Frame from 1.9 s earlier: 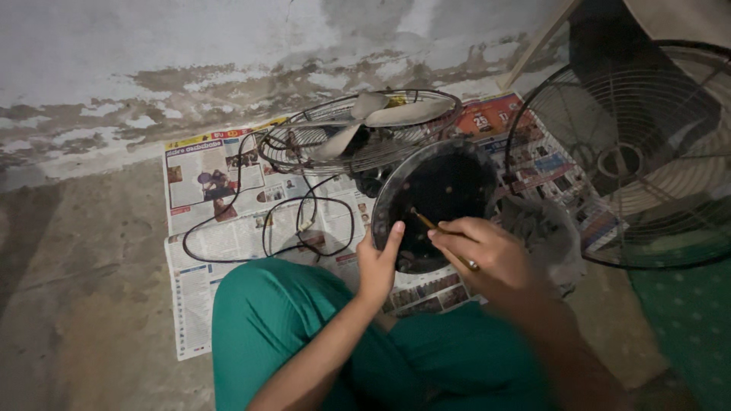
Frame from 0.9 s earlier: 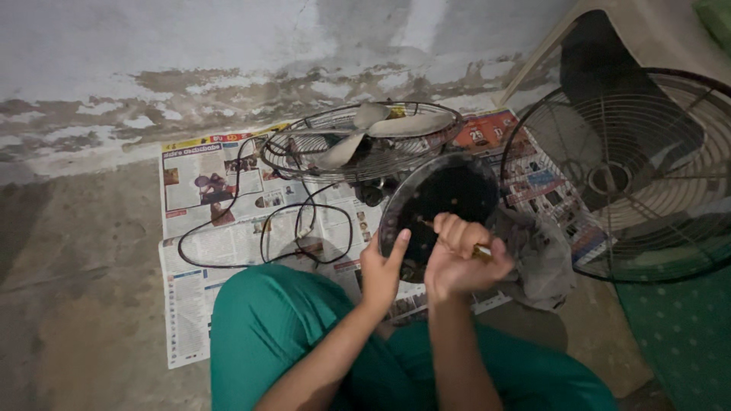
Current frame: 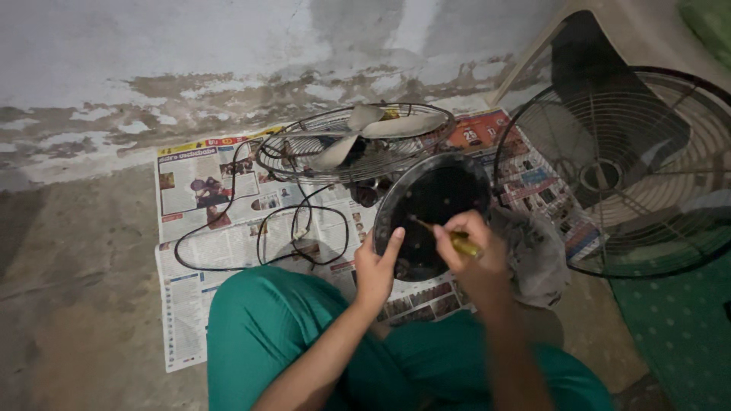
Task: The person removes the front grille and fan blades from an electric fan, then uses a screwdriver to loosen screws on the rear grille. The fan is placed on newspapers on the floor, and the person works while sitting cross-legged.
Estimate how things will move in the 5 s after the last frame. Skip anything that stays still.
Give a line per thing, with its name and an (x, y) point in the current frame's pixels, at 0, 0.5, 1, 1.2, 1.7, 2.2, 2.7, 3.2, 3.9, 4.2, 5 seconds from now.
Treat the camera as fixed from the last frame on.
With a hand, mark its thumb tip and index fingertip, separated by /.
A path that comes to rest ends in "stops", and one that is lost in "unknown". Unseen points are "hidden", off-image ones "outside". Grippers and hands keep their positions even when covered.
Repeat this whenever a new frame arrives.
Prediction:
yellow-handled screwdriver: (450, 237) (455, 242) (451, 242) (450, 239) (455, 240) (458, 241) (467, 235) (459, 243) (447, 243) (453, 243) (457, 237)
right hand: (439, 232)/(447, 232) (442, 250)/(450, 237) (440, 248)/(448, 252) (453, 239)/(447, 242) (447, 246)/(452, 238) (450, 251)/(454, 247) (462, 243)/(475, 235) (450, 245)/(461, 241) (446, 246)/(445, 250) (443, 243)/(451, 245) (444, 237)/(452, 234)

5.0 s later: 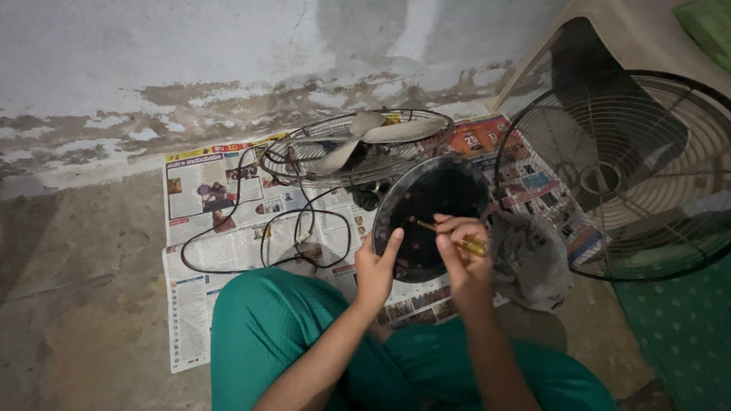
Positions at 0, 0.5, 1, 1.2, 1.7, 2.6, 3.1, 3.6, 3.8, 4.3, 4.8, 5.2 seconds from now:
yellow-handled screwdriver: (453, 237) (458, 235) (457, 235) (456, 237) (453, 237) (447, 247) (445, 245) (442, 249) (442, 251) (448, 252) (457, 238) (448, 246)
right hand: (441, 238)/(449, 235) (446, 235)/(460, 229) (449, 233)/(463, 231) (447, 234)/(461, 230) (440, 239)/(464, 220) (434, 247)/(435, 250) (433, 246)/(432, 238) (428, 258)/(433, 263) (422, 254)/(432, 232) (436, 248)/(435, 259) (438, 241)/(450, 234) (430, 247)/(438, 245)

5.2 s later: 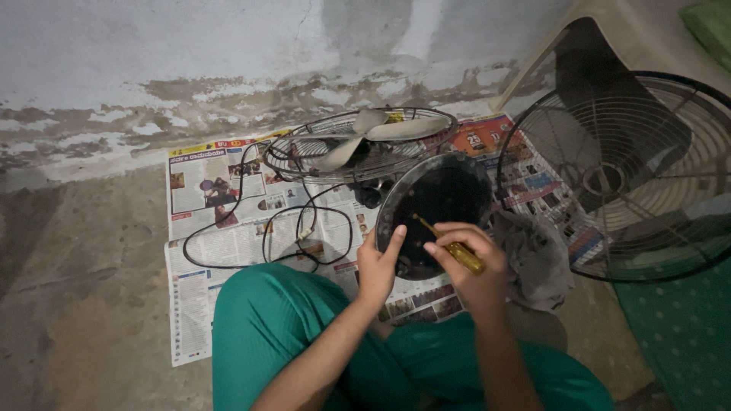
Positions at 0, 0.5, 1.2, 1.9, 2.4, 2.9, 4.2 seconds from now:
yellow-handled screwdriver: (452, 245) (454, 240) (450, 240) (449, 243) (455, 234) (454, 229) (504, 242)
left hand: (402, 229)/(400, 229) (402, 228)/(402, 230) (403, 228)/(402, 230) (402, 228)/(402, 229) (400, 225)/(397, 227) (397, 225)/(391, 208) (399, 229)/(396, 214)
right hand: (434, 246)/(442, 244) (439, 242)/(442, 238) (435, 240)/(442, 241) (433, 241)/(438, 240) (435, 231)/(445, 230) (436, 232)/(452, 214) (482, 242)/(485, 243)

